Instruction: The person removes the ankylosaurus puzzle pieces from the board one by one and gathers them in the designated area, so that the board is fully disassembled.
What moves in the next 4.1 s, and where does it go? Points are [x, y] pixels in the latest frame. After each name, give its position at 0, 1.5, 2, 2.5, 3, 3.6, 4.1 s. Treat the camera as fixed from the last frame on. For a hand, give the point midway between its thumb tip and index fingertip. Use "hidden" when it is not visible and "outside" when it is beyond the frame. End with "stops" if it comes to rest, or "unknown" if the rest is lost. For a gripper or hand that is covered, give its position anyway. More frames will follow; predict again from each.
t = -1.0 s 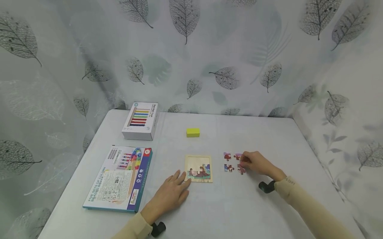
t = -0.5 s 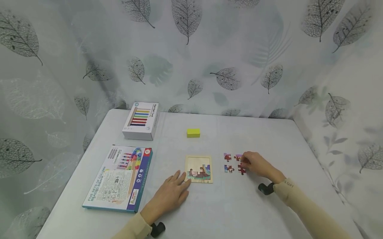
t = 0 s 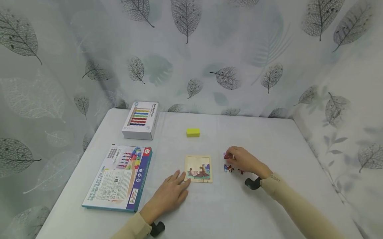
blue and maroon puzzle edge piece: [206, 169] [206, 168] [206, 167] [206, 166] [206, 166] [205, 165] [219, 163]
right hand: [228, 160] [205, 169] [205, 169] [205, 169] [205, 169] [206, 168] [220, 163]

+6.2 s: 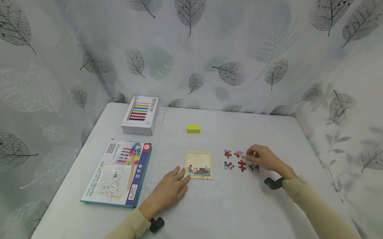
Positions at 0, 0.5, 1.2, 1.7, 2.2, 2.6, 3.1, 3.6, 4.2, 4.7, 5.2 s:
green and maroon puzzle corner piece: [191, 170] [191, 170] [191, 170] [190, 170] [191, 170] [190, 171] [191, 170] [196, 167] [226, 179] [230, 180] [230, 179]
right hand: [248, 158] [207, 164] [194, 171] [194, 169] [194, 170] [194, 170] [192, 168] [199, 164] [227, 175] [230, 173] [231, 173]

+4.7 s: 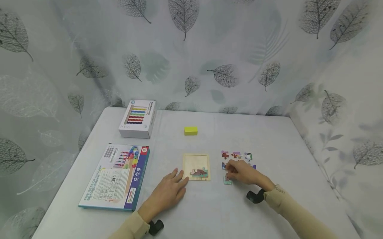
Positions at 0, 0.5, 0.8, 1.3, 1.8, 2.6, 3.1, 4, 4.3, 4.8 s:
right hand: [228, 174] [228, 174] [228, 175] [227, 173] [202, 170] [196, 175] stops

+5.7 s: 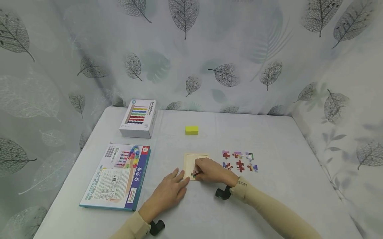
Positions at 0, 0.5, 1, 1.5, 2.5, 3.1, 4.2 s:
maroon, white and green puzzle edge piece: [196, 173] [205, 171] [228, 173] [242, 179] stops
right hand: [198, 175] [206, 172] [228, 172] [242, 178] [243, 178] [229, 169] [204, 174]

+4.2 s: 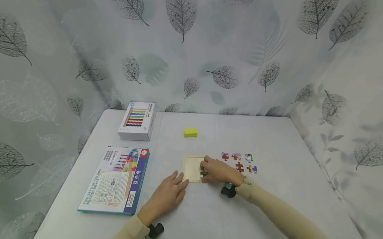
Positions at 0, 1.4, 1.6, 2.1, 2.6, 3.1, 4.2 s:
teal puzzle corner piece: [204, 173] [204, 174] [205, 172] [204, 173] [212, 171] [240, 174] [254, 183]
right hand: [203, 176] [204, 176] [204, 176] [203, 175] [211, 173] [239, 174] [252, 180]

